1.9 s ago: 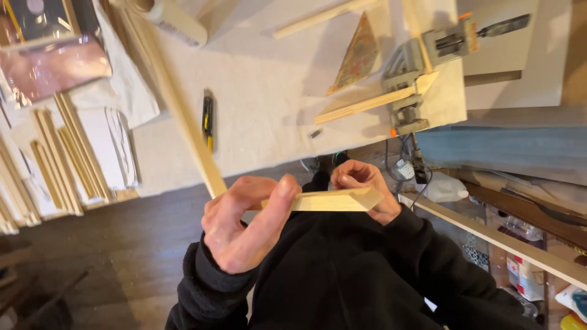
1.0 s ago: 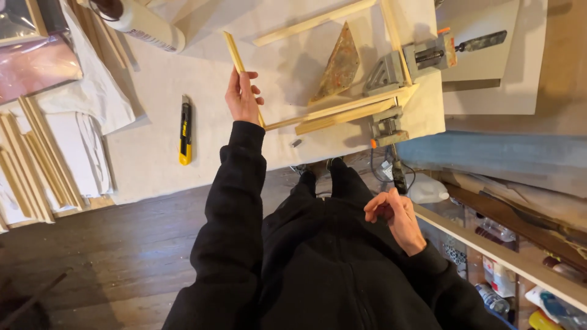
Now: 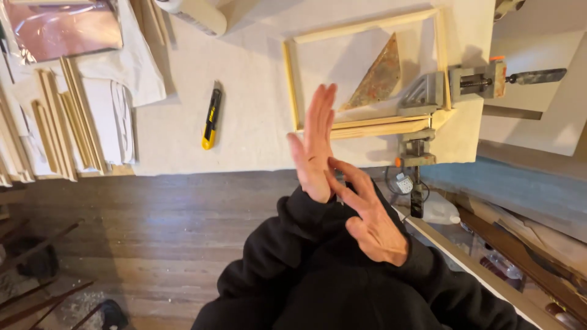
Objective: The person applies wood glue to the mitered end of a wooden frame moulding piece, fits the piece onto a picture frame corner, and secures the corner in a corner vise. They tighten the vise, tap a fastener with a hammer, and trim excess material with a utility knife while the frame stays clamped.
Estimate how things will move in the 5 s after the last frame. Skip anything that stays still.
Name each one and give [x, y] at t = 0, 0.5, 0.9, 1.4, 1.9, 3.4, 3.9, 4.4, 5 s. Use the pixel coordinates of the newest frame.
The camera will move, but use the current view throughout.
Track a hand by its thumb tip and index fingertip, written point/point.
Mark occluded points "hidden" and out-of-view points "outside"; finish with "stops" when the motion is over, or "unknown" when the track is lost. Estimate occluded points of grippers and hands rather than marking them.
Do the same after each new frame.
L-shaped wooden frame half: [301, 128] [301, 128] [301, 128] [301, 128] [301, 128] [301, 128] [301, 128] [301, 128] [311, 118]
L-shaped wooden frame half: [413, 16] [413, 16] [413, 16] [413, 16] [413, 16] [449, 5] outside [474, 22] [474, 22]
paint-stained triangular plate: [379, 78] [379, 78] [379, 78] [379, 78] [379, 78] [429, 82] [433, 88] [433, 86] [427, 87]
left hand: [291, 136]/[319, 87] [195, 182]/[230, 105] [175, 201]/[208, 125] [137, 210]/[181, 126] [161, 237]/[225, 140] [409, 90]/[411, 63] [421, 87]/[429, 62] [413, 87]/[419, 65] [349, 134]/[365, 114]
right hand: [349, 219]/[327, 169] [281, 255]/[271, 177] [257, 279]/[246, 193] [261, 296]/[248, 224] [276, 208]/[274, 183] [440, 55]/[452, 39] [446, 50]/[454, 30] [451, 44]/[459, 24] [445, 97]/[419, 63]

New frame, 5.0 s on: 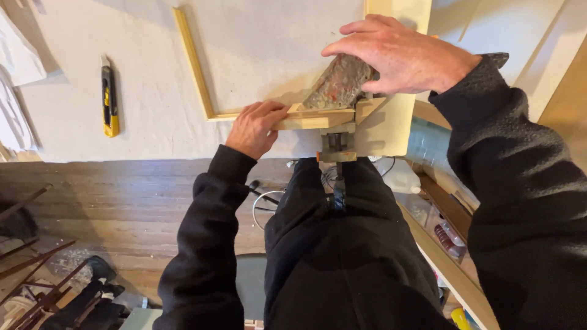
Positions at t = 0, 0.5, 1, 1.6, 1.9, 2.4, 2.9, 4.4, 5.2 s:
paint-stained triangular plate: [338, 84] [335, 91] [335, 87] [349, 76] [347, 59] [357, 62] [356, 58] [351, 63] [354, 50]
short mitered wood strip: [298, 122] [304, 120] [312, 117] [314, 112] [312, 111] [315, 106] [314, 108] [313, 110] [283, 126]
black vise screw handle: [338, 194] [338, 194] [338, 194] [338, 194] [340, 189] [338, 188] [335, 189] [337, 189] [326, 194]
left hand: [273, 132]/[286, 110] [279, 130]/[287, 96] [289, 135]/[304, 120] [325, 133]/[340, 116] [324, 126]/[335, 114] [325, 125]/[337, 113] [326, 125]/[337, 113] [326, 125]/[337, 113] [343, 137]/[356, 108]
right hand: [363, 92]/[329, 53] [360, 84]/[328, 66] [359, 82]/[331, 61] [363, 87]/[344, 63] [329, 191]/[345, 174] [350, 182]/[333, 178] [343, 192]/[336, 182] [348, 181]/[325, 184] outside/[396, 7]

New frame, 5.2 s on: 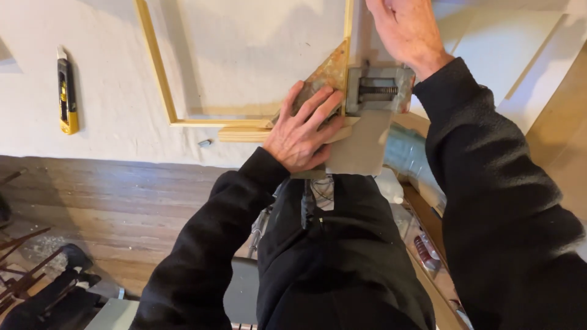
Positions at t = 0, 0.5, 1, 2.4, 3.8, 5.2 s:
L-shaped wooden frame half: [196, 123] [196, 123] [196, 123] [196, 123] [196, 123] [156, 90]
L-shaped wooden frame half: [349, 14] [353, 9] outside stops
short mitered wood strip: [264, 135] [264, 135] [264, 135] [264, 135] hidden [281, 131]
black vise screw handle: [307, 209] [307, 209] [307, 209] [307, 209] [318, 197] [334, 207]
black vise screw handle: [473, 70] [473, 70] [473, 70] [442, 88] [453, 57] hidden
left hand: [325, 149]/[340, 121] [329, 147]/[343, 116] [328, 143]/[341, 115] [321, 138]/[333, 113] [328, 122]/[341, 92] [238, 123]/[252, 116]
right hand: outside/[388, 13] outside/[374, 1] [364, 14]/outside [456, 78]/[448, 92] [323, 188]/[300, 203] [296, 144]/[335, 122]

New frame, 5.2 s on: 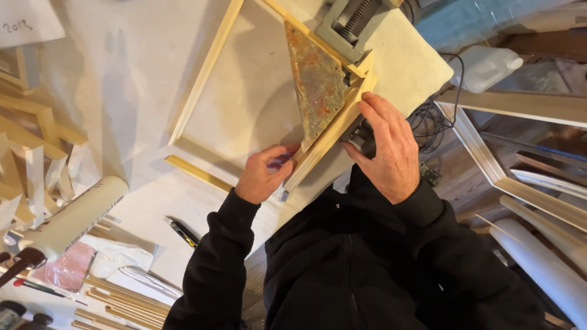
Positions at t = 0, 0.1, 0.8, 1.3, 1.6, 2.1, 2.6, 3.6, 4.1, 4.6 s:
L-shaped wooden frame half: [225, 186] [226, 184] [227, 174] [225, 174] [225, 175] [225, 175] [223, 176] [218, 175] stops
short mitered wood strip: [330, 138] [331, 138] [327, 141] [326, 141] [324, 137] [321, 140] stops
left hand: [292, 162]/[298, 146] [294, 162]/[299, 147] [293, 157]/[296, 143] [292, 158]/[293, 143] [289, 158]/[291, 144] [288, 158]/[289, 144] [288, 158]/[289, 144] [284, 157]/[284, 142] [285, 158]/[287, 143] [287, 157]/[290, 142]
right hand: [347, 145]/[363, 102] [350, 144]/[362, 106] [352, 146]/[363, 112] [353, 146]/[367, 108] [359, 87]/[382, 70] [359, 86]/[372, 77] [357, 93]/[369, 84] [475, 87]/[482, 92] [414, 180]/[425, 158] [404, 178]/[417, 159]

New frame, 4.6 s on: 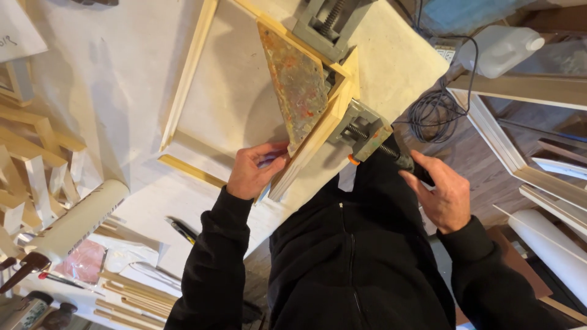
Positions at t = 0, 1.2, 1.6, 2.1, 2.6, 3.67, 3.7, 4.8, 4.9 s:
L-shaped wooden frame half: [218, 182] [221, 179] [240, 189] stops
black vise screw handle: [417, 170] [416, 157] [411, 157] [408, 156] [402, 158] [361, 179] [358, 184] [397, 160] [399, 172]
left hand: [284, 158]/[286, 142] [284, 155]/[286, 140] [289, 151]/[276, 125] [323, 139]/[332, 107] [325, 145]/[328, 113] [321, 171]/[295, 144] [321, 177]/[292, 152] [401, 148]/[389, 150] [345, 180]/[328, 182]
right hand: [404, 172]/[415, 152] [397, 163]/[410, 143] [394, 164]/[403, 146] [393, 160]/[403, 144] [385, 155]/[405, 158] [363, 194]/[364, 174] [365, 196]/[362, 169] outside outside

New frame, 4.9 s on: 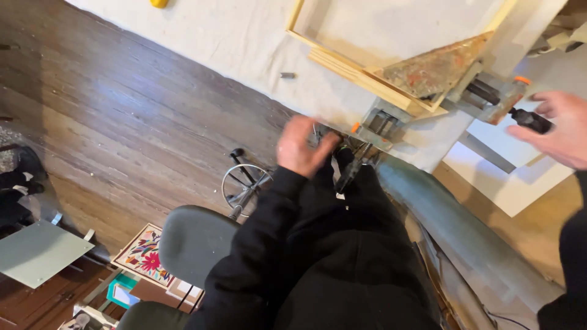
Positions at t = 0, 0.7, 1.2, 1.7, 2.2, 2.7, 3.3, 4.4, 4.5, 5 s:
small strip of metal V-nails: [287, 75] [293, 125] [283, 141] [289, 152] [276, 148] [279, 144] [284, 143] [285, 148] [290, 149] hidden
single metal V-nail: hidden hidden hidden hidden hidden hidden hidden hidden [298, 150] [366, 141]
left hand: [332, 136]/[321, 122] [287, 127]/[296, 120] [284, 145]/[293, 140] [283, 153]/[295, 150] [271, 149]/[282, 146] [279, 147]/[290, 148] [281, 148]/[291, 143] [290, 154]/[300, 151] [290, 152]/[301, 150] [290, 73]/[290, 66]
right hand: [503, 136]/[524, 108] [303, 127]/[300, 111] [295, 144]/[292, 133] [303, 160]/[306, 147] [300, 158]/[305, 156] [284, 148]/[283, 139] [289, 154]/[290, 130] [299, 156]/[291, 141] [304, 155]/[303, 143] [378, 143]/[376, 139]

